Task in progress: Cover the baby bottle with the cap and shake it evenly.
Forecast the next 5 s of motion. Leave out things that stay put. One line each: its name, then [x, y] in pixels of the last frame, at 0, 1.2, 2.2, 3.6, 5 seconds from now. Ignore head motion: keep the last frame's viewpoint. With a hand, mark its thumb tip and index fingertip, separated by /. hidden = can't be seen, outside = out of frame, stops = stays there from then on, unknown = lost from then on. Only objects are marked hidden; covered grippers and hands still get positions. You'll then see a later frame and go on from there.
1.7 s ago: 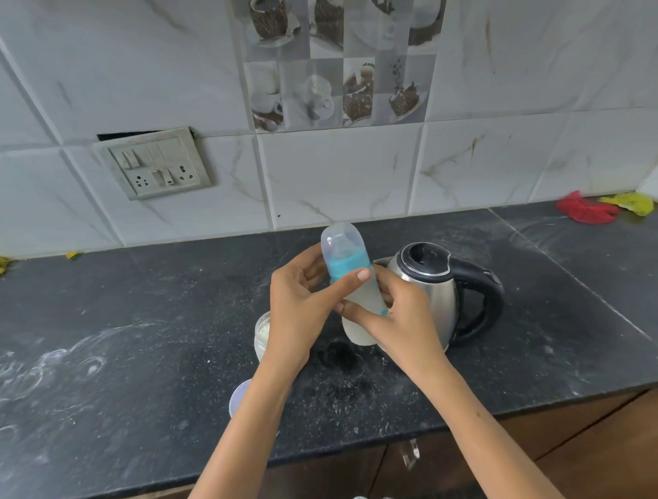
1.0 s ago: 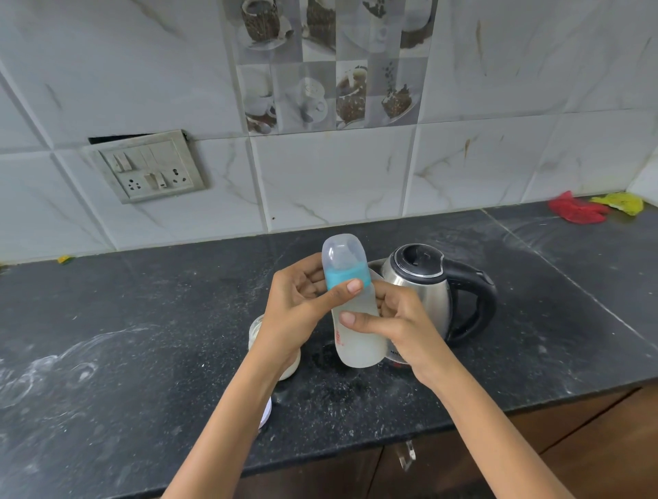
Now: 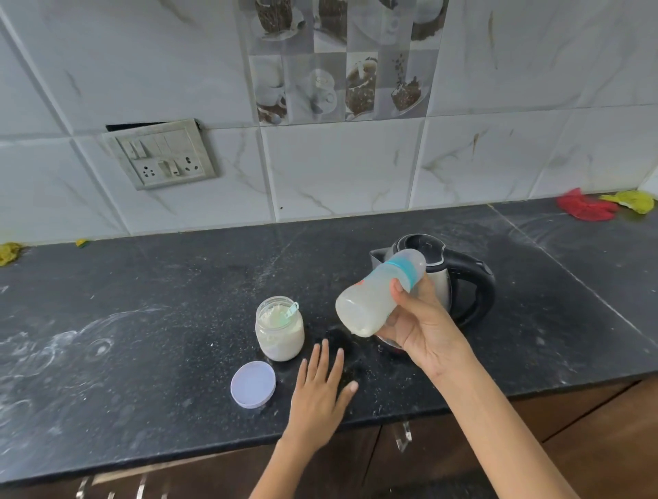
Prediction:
baby bottle with blue collar and clear cap: [379, 293] [383, 327] [408, 307] [378, 339] [419, 298]
left hand: [348, 378]/[338, 358] [346, 390]/[334, 377] stops
right hand: [383, 288]/[387, 257] [395, 319]/[417, 275] [394, 324]/[424, 269] [392, 335]/[411, 281] [406, 306]/[435, 267]

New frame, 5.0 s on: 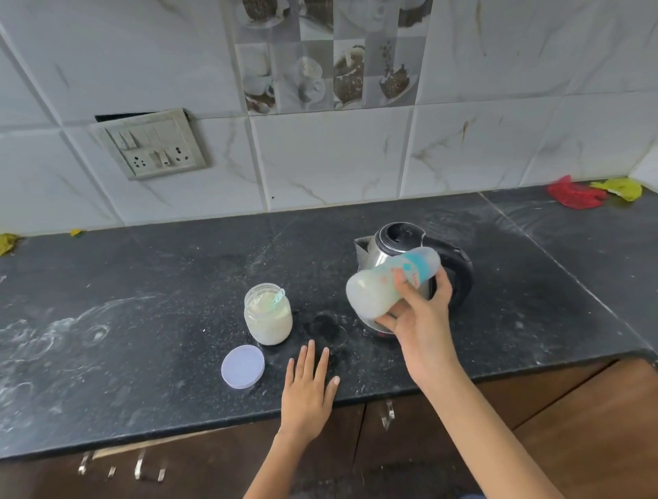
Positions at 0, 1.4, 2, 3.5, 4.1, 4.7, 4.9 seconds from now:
baby bottle with blue collar and clear cap: [392, 283] [366, 302] [345, 330] [395, 281] [357, 314] [375, 319] [368, 303]
right hand: [377, 290]/[410, 254] [360, 306]/[394, 250] [351, 337]/[383, 269] [381, 288]/[421, 252] [349, 320]/[381, 269] [363, 320]/[354, 304] [366, 309]/[361, 280]

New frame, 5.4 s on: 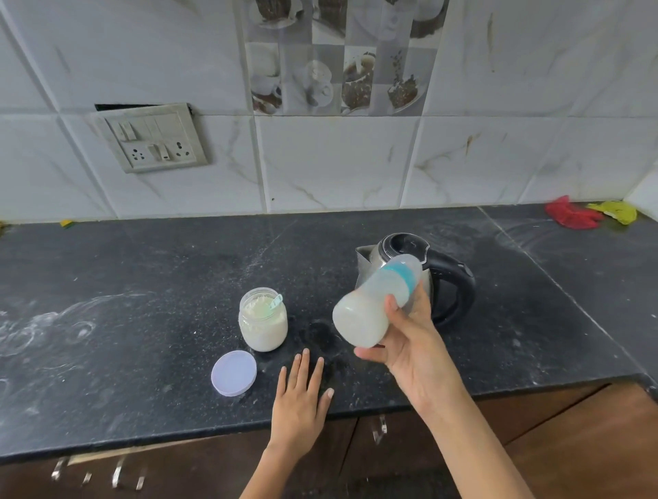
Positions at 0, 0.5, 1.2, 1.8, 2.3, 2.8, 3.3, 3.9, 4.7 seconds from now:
baby bottle with blue collar and clear cap: [376, 301] [378, 312] [375, 302] [371, 317] [380, 329] [367, 323] [347, 329] [359, 327] [375, 336]
right hand: [362, 322]/[379, 271] [367, 330]/[400, 271] [362, 319]/[384, 276] [383, 309]/[367, 293] [375, 337]/[373, 307] [367, 332]/[394, 269] [346, 333]/[373, 276] [362, 329]/[378, 284] [374, 333]/[359, 313]

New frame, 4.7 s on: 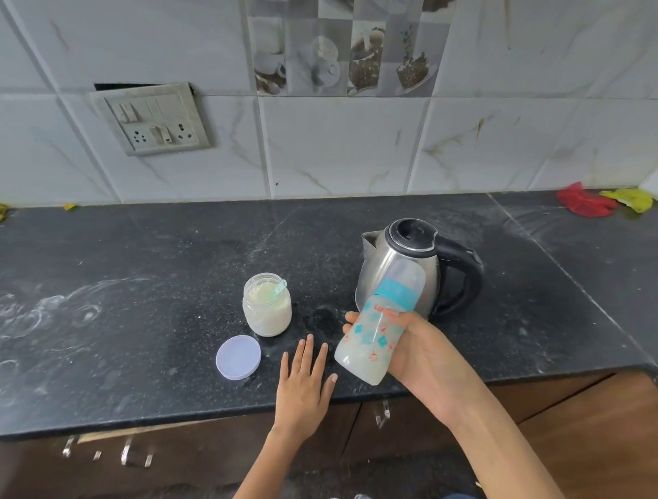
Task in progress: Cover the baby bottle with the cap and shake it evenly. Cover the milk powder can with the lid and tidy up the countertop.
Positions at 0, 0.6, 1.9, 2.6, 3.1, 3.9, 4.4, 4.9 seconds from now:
baby bottle with blue collar and clear cap: [380, 322] [388, 302] [384, 295] [364, 318] [359, 342] stops
left hand: [330, 369]/[320, 352] [330, 369]/[321, 354] [330, 368]/[320, 355] [331, 369]/[321, 350] [331, 369]/[320, 354] [327, 365]/[314, 337] [260, 368]/[227, 340] [258, 361]/[224, 321]
right hand: [380, 319]/[364, 299] [397, 293]/[395, 272] [389, 288]/[409, 256] [350, 338]/[380, 291] [341, 361]/[366, 325] [362, 358]/[376, 339] [294, 356]/[293, 349] [274, 343]/[284, 329]

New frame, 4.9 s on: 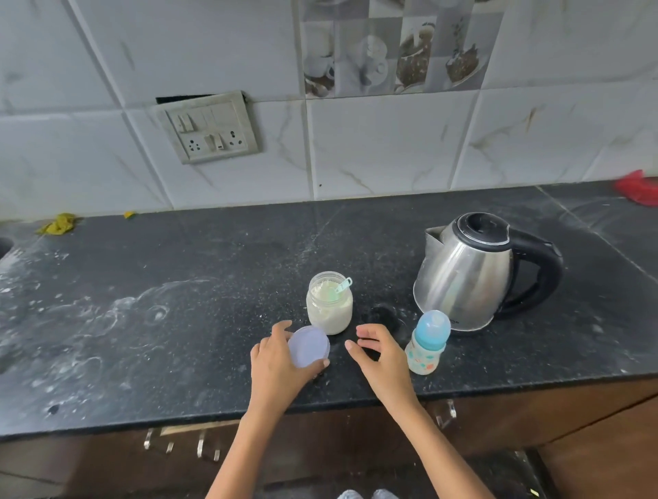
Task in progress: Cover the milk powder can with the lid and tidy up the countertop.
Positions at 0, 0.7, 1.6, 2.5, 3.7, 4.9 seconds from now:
round lavender jar lid: [307, 347] [362, 286] [327, 288] stops
left hand: [332, 358]/[293, 319] [346, 319]/[300, 269] [348, 308]/[315, 293] [344, 310]/[316, 292] [339, 310]/[317, 292] [334, 302]/[330, 293]
right hand: [346, 340]/[354, 327] [345, 278]/[361, 259] [319, 308]/[316, 267] [313, 286]/[330, 272] [315, 301]/[318, 271] [431, 346]/[416, 316]

